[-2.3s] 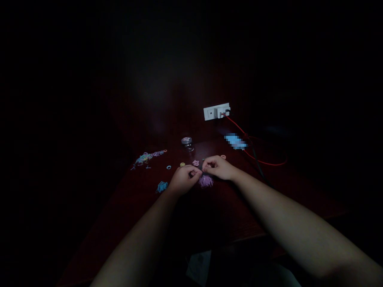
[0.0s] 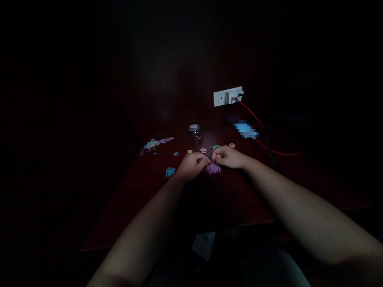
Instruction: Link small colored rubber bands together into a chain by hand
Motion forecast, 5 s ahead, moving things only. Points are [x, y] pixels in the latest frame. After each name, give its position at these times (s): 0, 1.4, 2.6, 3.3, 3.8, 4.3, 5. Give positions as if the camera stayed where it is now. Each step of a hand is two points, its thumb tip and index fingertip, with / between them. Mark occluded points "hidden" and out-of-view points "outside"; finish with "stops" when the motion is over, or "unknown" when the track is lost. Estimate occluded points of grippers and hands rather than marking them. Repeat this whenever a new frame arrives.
small linked blue and purple rubber bands: hidden hidden [159, 154] [160, 153] [162, 154] [161, 153] [169, 151]
left hand: [206, 159]/[210, 164] [153, 159]/[156, 158] [158, 157]/[158, 156] [159, 157]/[159, 155] [161, 157]/[161, 154] [158, 157]/[160, 155] [167, 151]/[165, 149]

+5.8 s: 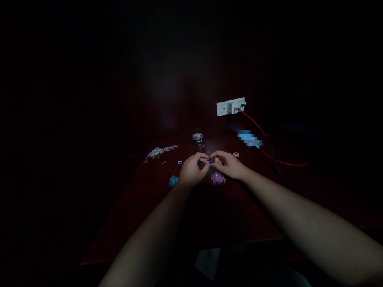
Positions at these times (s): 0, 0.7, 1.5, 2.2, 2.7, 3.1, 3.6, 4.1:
right hand: [211, 165]/[210, 160] [212, 166]/[213, 166] [212, 167]/[215, 167] [212, 165]/[213, 165] [212, 165]/[214, 165] [212, 164]/[215, 166] [214, 162]/[217, 163] [212, 169]/[212, 166]

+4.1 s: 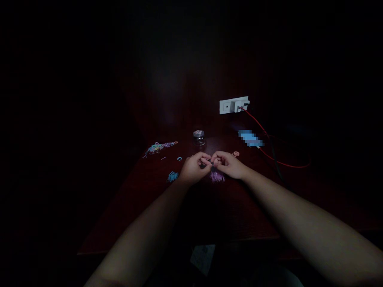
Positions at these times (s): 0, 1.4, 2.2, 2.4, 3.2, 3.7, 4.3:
right hand: [213, 167]/[213, 164] [216, 157]/[217, 159] stops

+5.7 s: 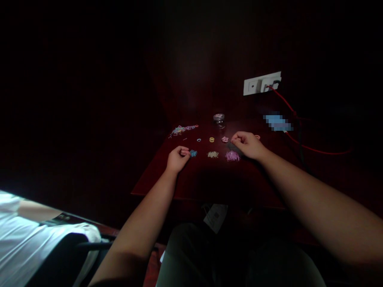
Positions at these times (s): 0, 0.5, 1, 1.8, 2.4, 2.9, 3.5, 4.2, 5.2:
small pale purple rubber band link: [185, 140] [185, 140] [185, 140] [227, 142] [228, 139] [229, 139] [228, 139] [228, 141] [230, 142]
left hand: [190, 154]/[189, 151] [180, 144]/[179, 143] [182, 139]/[181, 141] [222, 140]/[222, 142] [225, 140]/[224, 142] [226, 139]/[225, 142] [225, 138]/[225, 140] [226, 141]/[226, 142] [228, 145]/[228, 146]

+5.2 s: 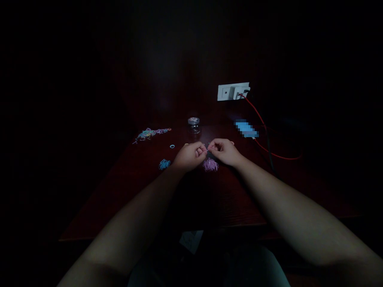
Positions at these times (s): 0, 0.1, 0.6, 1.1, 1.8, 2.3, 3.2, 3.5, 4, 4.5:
left hand: [206, 154]/[206, 154] [206, 154]/[206, 154] [206, 152]/[206, 154] [205, 150]/[202, 156] [203, 147]/[203, 148] [204, 148]/[205, 148] [206, 150]/[206, 149] [206, 151]/[206, 152] [201, 145]/[203, 150] [210, 159]/[213, 155]
right hand: [209, 150]/[209, 151] [209, 150]/[209, 151] [210, 151]/[210, 150] [209, 153]/[209, 153] [208, 148]/[209, 151] [209, 145]/[211, 153] [210, 147]/[209, 149] [211, 146]/[209, 148] [211, 154]/[208, 155] [243, 125]/[238, 128]

